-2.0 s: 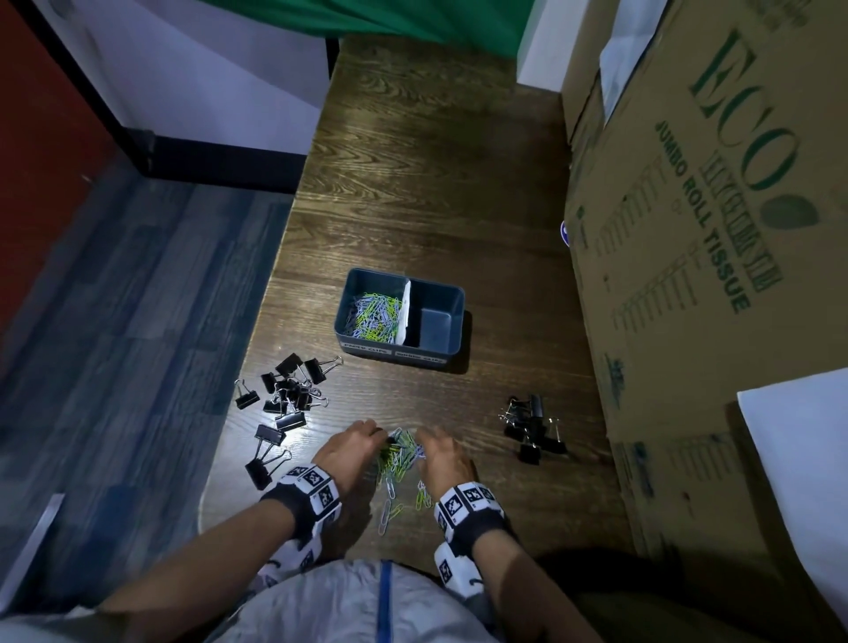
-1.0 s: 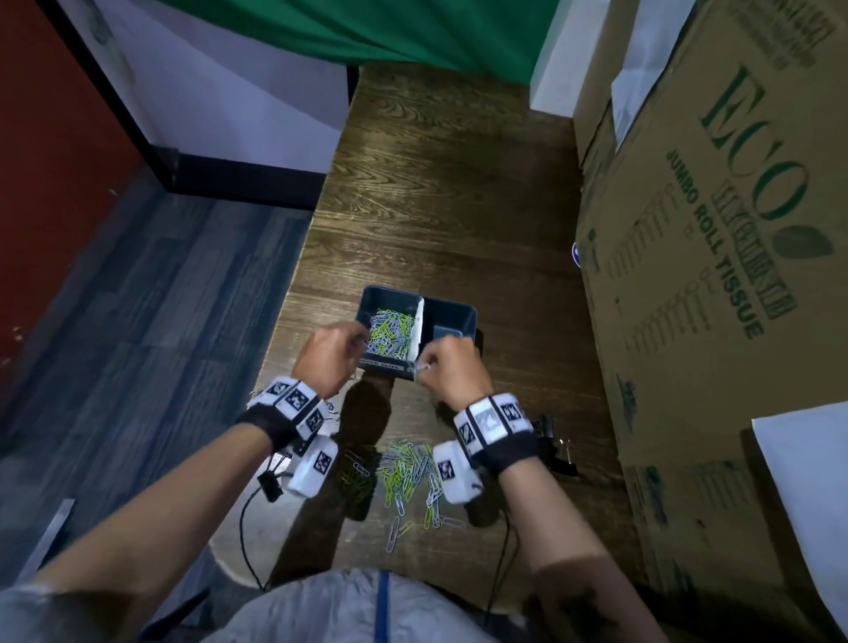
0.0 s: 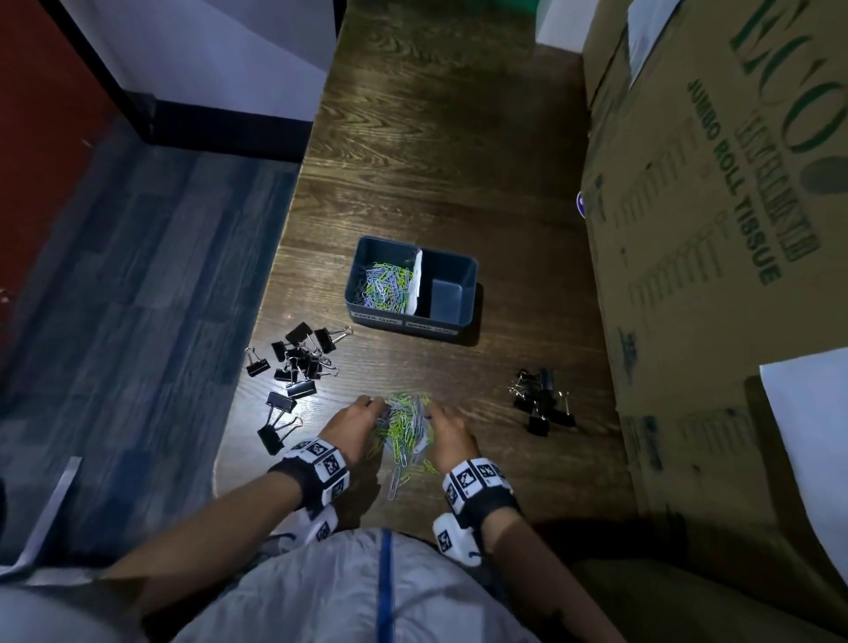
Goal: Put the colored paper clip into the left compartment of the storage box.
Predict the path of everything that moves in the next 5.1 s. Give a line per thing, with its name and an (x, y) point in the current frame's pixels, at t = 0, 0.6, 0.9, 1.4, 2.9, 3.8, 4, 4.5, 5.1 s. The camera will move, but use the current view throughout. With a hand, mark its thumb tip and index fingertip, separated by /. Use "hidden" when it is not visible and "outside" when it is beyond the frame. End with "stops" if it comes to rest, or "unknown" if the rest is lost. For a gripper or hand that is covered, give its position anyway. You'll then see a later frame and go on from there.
left hand: (361, 436)/(383, 410) (402, 474)/(399, 397) (389, 445)/(390, 389) (376, 426)/(391, 411) (366, 444)/(379, 399) (392, 468)/(400, 411) (378, 452)/(394, 419) (373, 421)/(382, 421) (381, 277)/(393, 266)
right hand: (438, 452)/(423, 411) (428, 472)/(432, 408) (417, 450)/(413, 393) (446, 425)/(427, 422) (422, 445)/(404, 402) (402, 469)/(413, 413) (408, 453)/(411, 414) (445, 427)/(428, 417) (424, 411)/(418, 405)

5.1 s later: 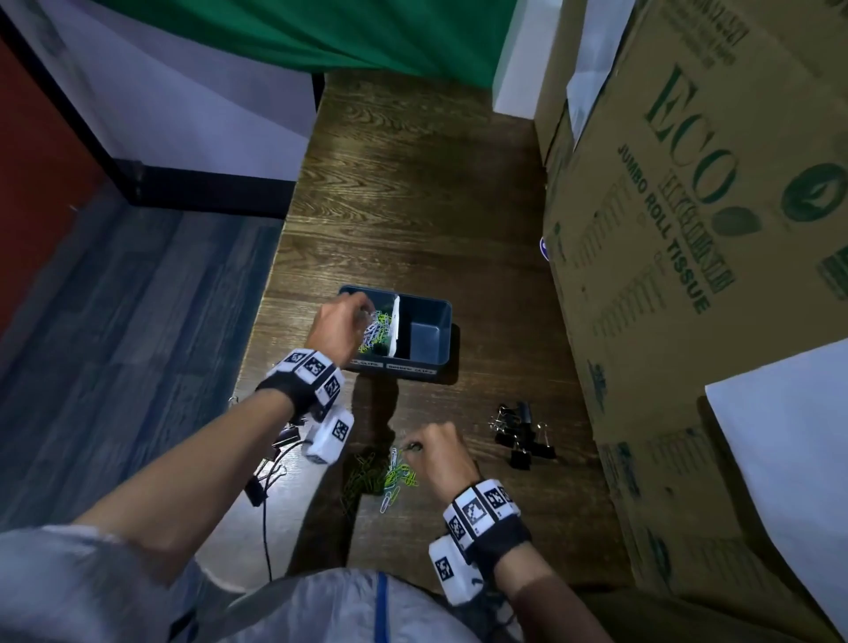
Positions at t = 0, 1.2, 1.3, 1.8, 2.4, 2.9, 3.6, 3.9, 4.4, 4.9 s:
left hand: (360, 323)/(372, 312) (362, 500)/(375, 463) (368, 491)/(383, 458) (382, 508)/(380, 441) (357, 463)/(371, 454) (370, 325)/(365, 305) (357, 469)/(358, 421) (370, 489)/(384, 445) (344, 493)/(364, 458) (369, 497)/(380, 464)
right hand: (406, 450)/(400, 445) (429, 483)/(408, 445) (418, 482)/(397, 455) (389, 501)/(389, 448) (412, 476)/(394, 462) (404, 427)/(398, 424) (400, 427)/(392, 409) (420, 491)/(399, 454) (418, 489)/(395, 460) (404, 483)/(385, 462)

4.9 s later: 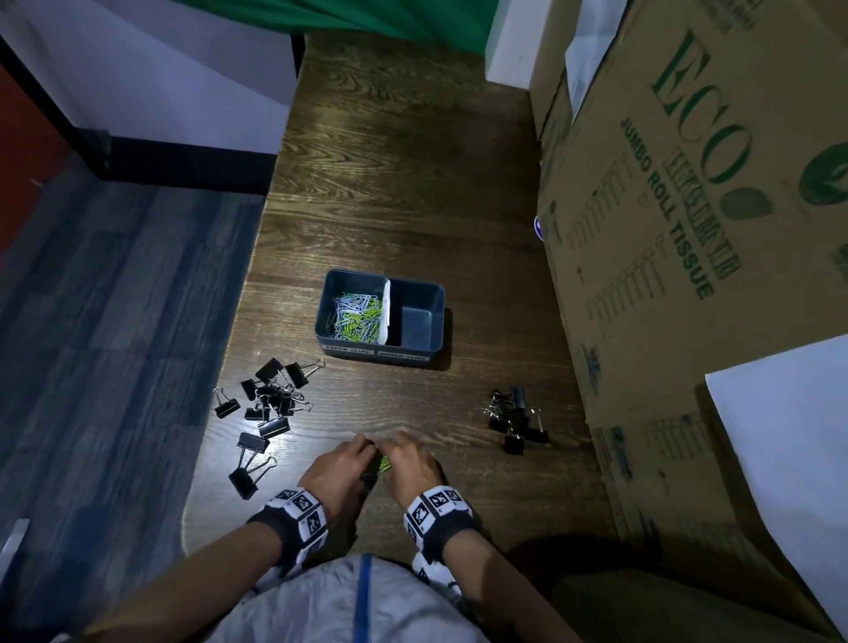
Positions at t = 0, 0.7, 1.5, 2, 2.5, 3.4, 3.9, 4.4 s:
pile of colored paper clips: (382, 464) (365, 449) (363, 454) (363, 454) (375, 459) stops
left hand: (363, 486)/(373, 452) (351, 437)/(354, 428) (327, 406)/(342, 398) (345, 495)/(339, 462) (363, 479)/(365, 468) (347, 449)/(353, 445) (353, 309)/(349, 296) (326, 445)/(331, 442)
right hand: (398, 472)/(378, 451) (405, 471)/(396, 473) (380, 319)/(372, 320) (397, 462)/(393, 439) (396, 470)/(384, 455) (399, 462)/(401, 460) (391, 430)/(390, 427) (379, 321)/(374, 314)

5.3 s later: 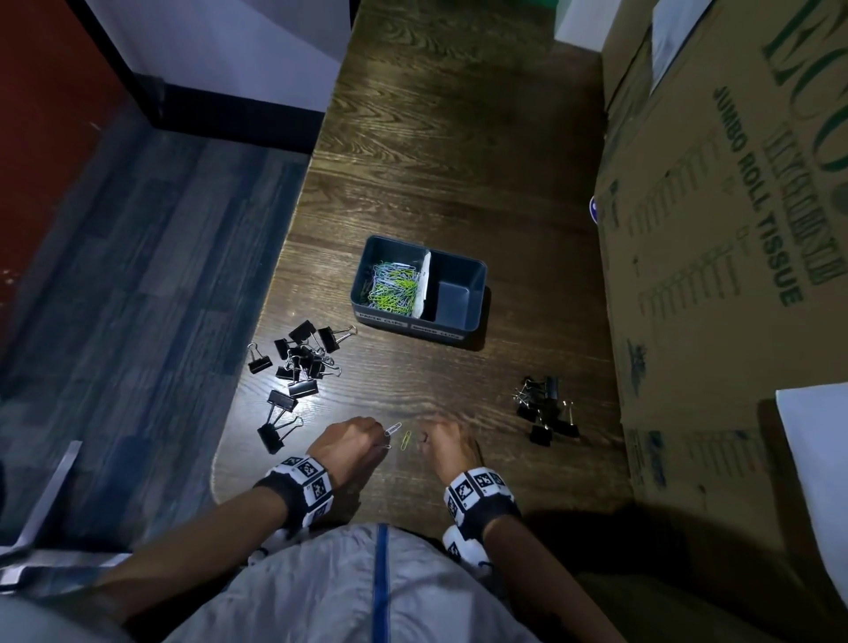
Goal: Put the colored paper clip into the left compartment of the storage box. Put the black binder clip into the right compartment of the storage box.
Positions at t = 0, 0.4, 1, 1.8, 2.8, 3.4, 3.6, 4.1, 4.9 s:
large bunch of black binder clips: (301, 362) (301, 362) (301, 362) (301, 362) (301, 362) (301, 362) (301, 362) (326, 349) (367, 411)
small bunch of black binder clips: (545, 408) (545, 408) (545, 408) (545, 408) (536, 397) (462, 415) (463, 415) (439, 422) (413, 416)
left hand: (382, 443)/(381, 439) (389, 442)/(390, 427) (391, 431)/(392, 426) (365, 371)/(357, 370) (390, 437)/(382, 432) (397, 441)/(391, 436) (413, 345)/(406, 344) (333, 339)/(304, 309) (350, 432)/(316, 367)
right hand: (424, 442)/(421, 444) (414, 455)/(406, 436) (422, 438)/(413, 436) (405, 309)/(405, 307) (517, 387)/(555, 371) (437, 431)/(458, 392) (459, 418)/(489, 388) (429, 445)/(448, 396) (407, 414)/(422, 368)

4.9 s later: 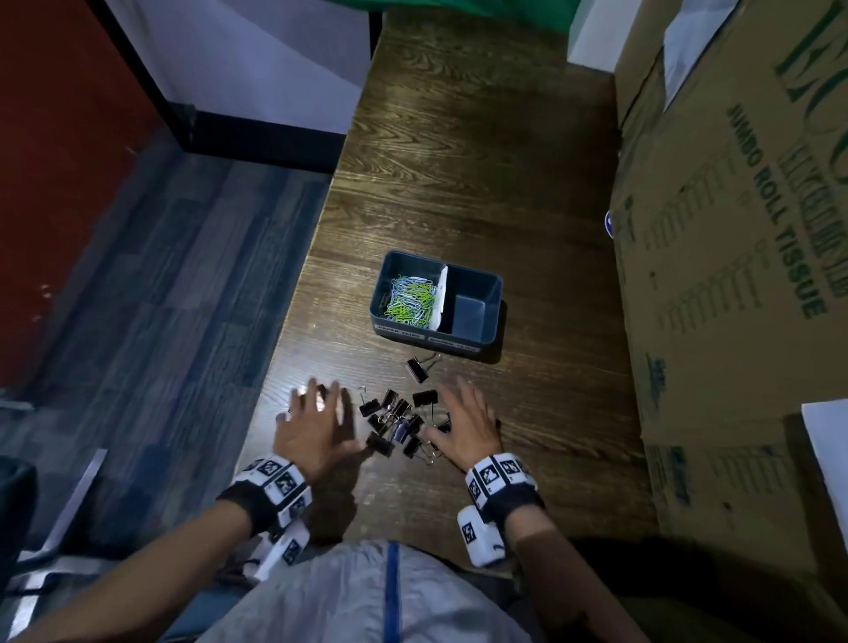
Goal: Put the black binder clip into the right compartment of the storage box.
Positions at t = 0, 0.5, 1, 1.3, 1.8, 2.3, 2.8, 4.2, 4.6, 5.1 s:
large bunch of black binder clips: (388, 419) (389, 423) (422, 433) (433, 435) (428, 433) (436, 425) (438, 429) (422, 433) (425, 429) (431, 438)
left hand: (368, 442)/(335, 378) (360, 452)/(365, 396) (383, 482)/(393, 388) (407, 478)/(431, 398) (390, 450)/(412, 366) (408, 442)/(436, 378) (401, 413)/(418, 412) (366, 484)/(375, 397) (393, 439)/(409, 395) (394, 425)/(408, 412)
right hand: (424, 426)/(439, 380) (408, 436)/(410, 400) (461, 479)/(487, 406) (444, 471)/(451, 413) (459, 474)/(452, 391) (458, 463)/(443, 390) (469, 438)/(462, 409) (467, 468)/(475, 392) (447, 461)/(448, 401) (468, 443)/(463, 427)

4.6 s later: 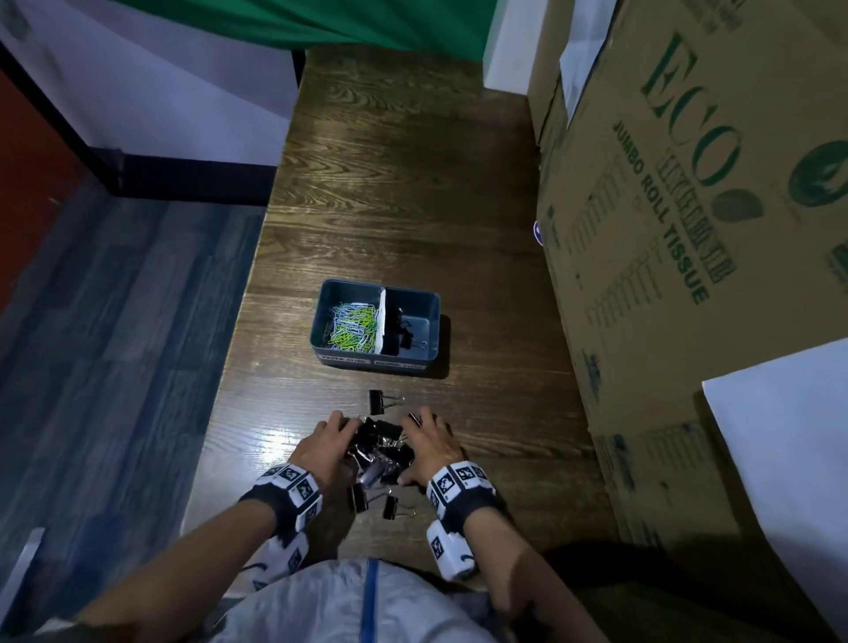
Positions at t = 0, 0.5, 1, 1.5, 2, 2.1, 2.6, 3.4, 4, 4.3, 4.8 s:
large bunch of black binder clips: (379, 453) (384, 462) (388, 461) (391, 463) (396, 461) (395, 460) (392, 451) (387, 466) (387, 466) (382, 467) (390, 460)
left hand: (348, 469)/(361, 421) (346, 454)/(361, 439) (415, 342)/(419, 312) (387, 452)/(378, 388) (377, 477)/(402, 404) (376, 463)/(404, 413) (369, 437)/(379, 424) (410, 334)/(414, 321) (349, 473)/(323, 404) (365, 495)/(354, 417) (373, 455)/(392, 417)
right hand: (405, 483)/(401, 422) (425, 461)/(417, 446) (439, 433)/(426, 431) (432, 329)/(435, 320) (414, 502)/(409, 429) (411, 487)/(409, 427) (412, 471)/(415, 438) (437, 444)/(431, 441) (456, 372)/(462, 346) (407, 463)/(420, 398) (422, 462)/(406, 429)

